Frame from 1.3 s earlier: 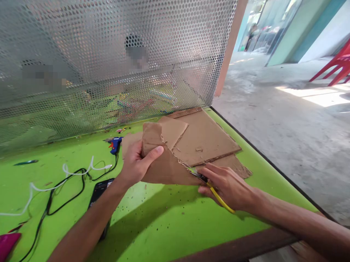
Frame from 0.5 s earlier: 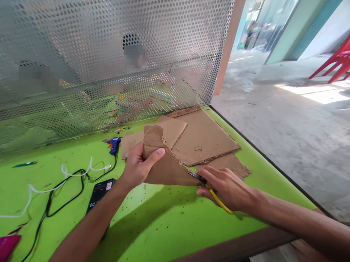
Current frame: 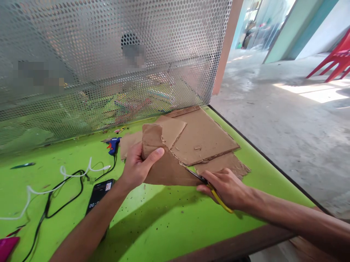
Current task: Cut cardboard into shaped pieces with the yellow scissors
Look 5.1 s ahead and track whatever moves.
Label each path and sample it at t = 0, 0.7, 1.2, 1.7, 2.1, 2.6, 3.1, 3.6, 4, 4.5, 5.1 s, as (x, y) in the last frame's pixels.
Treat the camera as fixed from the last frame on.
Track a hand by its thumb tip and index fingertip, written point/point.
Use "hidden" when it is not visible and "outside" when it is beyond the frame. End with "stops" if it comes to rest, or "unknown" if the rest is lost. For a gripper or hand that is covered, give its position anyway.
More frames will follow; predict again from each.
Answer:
yellow-handled scissors: (207, 184) (210, 180) (207, 182) (208, 184) (208, 182) (202, 175) (204, 171) (202, 169) stops
tapered cardboard piece with tab: (164, 165) (166, 164) (167, 164) (166, 165) (168, 166) (170, 166) (171, 165) (170, 164) (170, 164) (170, 163) (172, 165)
left hand: (163, 148)/(163, 145) (166, 146)/(165, 146) (168, 147)/(167, 149) (167, 147)/(166, 149) (169, 149)/(167, 154) (170, 150)/(169, 154) (169, 150)/(170, 149) (168, 150)/(169, 150) (168, 150)/(169, 150) (169, 147)/(168, 149) (172, 150)/(172, 151)
right hand: (199, 188)/(203, 183) (197, 181)/(202, 180) (195, 183)/(199, 181) (195, 182)/(200, 183) (196, 180)/(201, 181) (192, 179)/(200, 170) (197, 173)/(203, 169) (192, 172)/(200, 165) (191, 173)/(201, 166) (193, 170)/(200, 168) (190, 172)/(198, 166)

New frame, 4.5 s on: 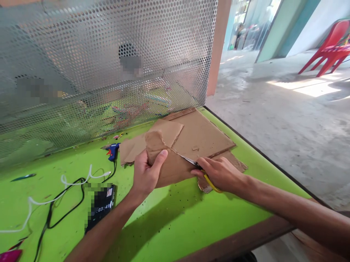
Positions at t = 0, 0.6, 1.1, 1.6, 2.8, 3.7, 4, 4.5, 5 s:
yellow-handled scissors: (200, 170) (199, 169) (198, 168) (200, 168) (199, 168) (209, 149) (208, 146) (203, 155) (198, 158)
tapered cardboard piece with tab: (168, 164) (170, 166) (172, 168) (173, 169) (173, 168) (168, 163) (165, 157) (164, 156) (167, 161)
left hand: (166, 150)/(166, 151) (169, 153)/(170, 153) (170, 154)/(171, 158) (171, 155)/(172, 158) (171, 156)/(172, 160) (161, 149)/(163, 157) (155, 144)/(157, 149) (153, 143)/(155, 151) (159, 149)/(162, 154)
right hand: (191, 171)/(199, 168) (189, 172)/(197, 166) (188, 173)/(198, 166) (190, 172)/(199, 167) (189, 173)/(197, 165) (197, 153)/(202, 146) (201, 154)/(196, 146) (195, 162)/(195, 153) (192, 166)/(194, 153)

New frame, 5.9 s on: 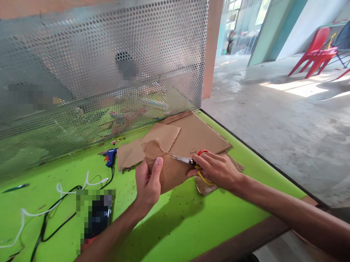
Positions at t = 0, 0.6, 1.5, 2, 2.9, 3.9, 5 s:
yellow-handled scissors: (194, 164) (194, 169) (199, 161) (193, 169) (198, 176) (199, 178) (202, 180)
tapered cardboard piece with tab: (167, 168) (169, 171) (169, 169) (172, 173) (175, 176) (178, 179) (160, 175)
left hand: (160, 158)/(159, 172) (163, 161)/(165, 172) (162, 159)/(165, 167) (167, 163)/(170, 172) (171, 162)/(174, 170) (175, 163)/(180, 165) (148, 144)/(150, 153)
right hand: (188, 174)/(194, 160) (187, 174)/(195, 165) (190, 167)/(194, 158) (185, 176)/(194, 169) (187, 176)/(194, 175) (188, 178)/(195, 178) (190, 185)/(201, 189)

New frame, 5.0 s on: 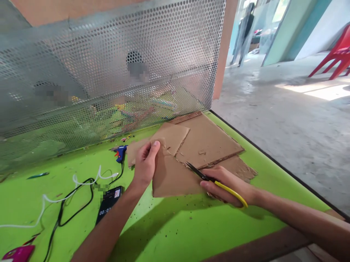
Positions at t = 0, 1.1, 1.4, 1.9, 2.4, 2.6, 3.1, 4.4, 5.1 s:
yellow-handled scissors: (212, 181) (215, 183) (215, 184) (214, 186) (212, 189) stops
tapered cardboard piece with tab: (170, 173) (159, 162) (158, 163) (158, 163) (160, 165) (161, 165) (161, 165) (163, 167) (165, 169)
left hand: (159, 141)/(160, 151) (155, 141)/(154, 147) (154, 140)/(153, 145) (153, 140)/(153, 146) (157, 142)/(157, 148) (156, 142)/(156, 149) (157, 142)/(157, 147) (159, 144)/(159, 149) (163, 146)/(163, 152)
right hand: (200, 185)/(210, 190) (204, 189)/(213, 189) (205, 191)/(214, 191) (201, 193)/(216, 192) (200, 195)/(213, 194) (199, 195)/(212, 194) (200, 194)/(212, 194) (199, 193)/(210, 193) (198, 191)/(209, 193)

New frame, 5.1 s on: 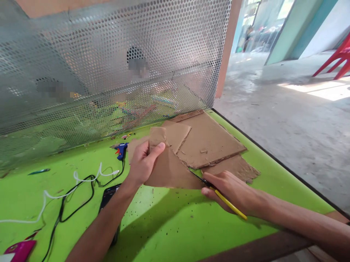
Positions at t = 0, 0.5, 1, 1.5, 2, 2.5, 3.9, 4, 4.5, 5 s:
tapered cardboard piece with tab: (166, 167) (164, 165) (165, 166) (166, 166) (167, 168) (168, 169) (173, 171) stops
left hand: (165, 144)/(165, 150) (160, 141)/(160, 147) (162, 142)/(162, 147) (164, 143)/(164, 147) (166, 143)/(165, 150) (167, 144)/(167, 151) (173, 147)/(172, 154) (174, 148)/(172, 155) (171, 146)/(170, 153) (172, 146)/(171, 152)

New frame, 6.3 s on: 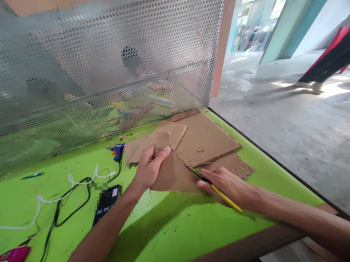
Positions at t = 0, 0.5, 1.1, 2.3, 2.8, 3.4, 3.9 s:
tapered cardboard piece with tab: (171, 171) (172, 172) (175, 174) (178, 176) stops
left hand: (170, 147)/(169, 154) (170, 148)/(168, 155) (173, 150)/(172, 157) (177, 152)/(175, 160) (177, 152)/(176, 161) (177, 153)/(175, 163) (177, 152)/(176, 160)
right hand: (196, 182)/(207, 188) (198, 181)/(209, 190) (196, 182)/(207, 186) (195, 181)/(205, 186) (195, 181)/(203, 183) (196, 180)/(203, 182) (195, 178)/(203, 179)

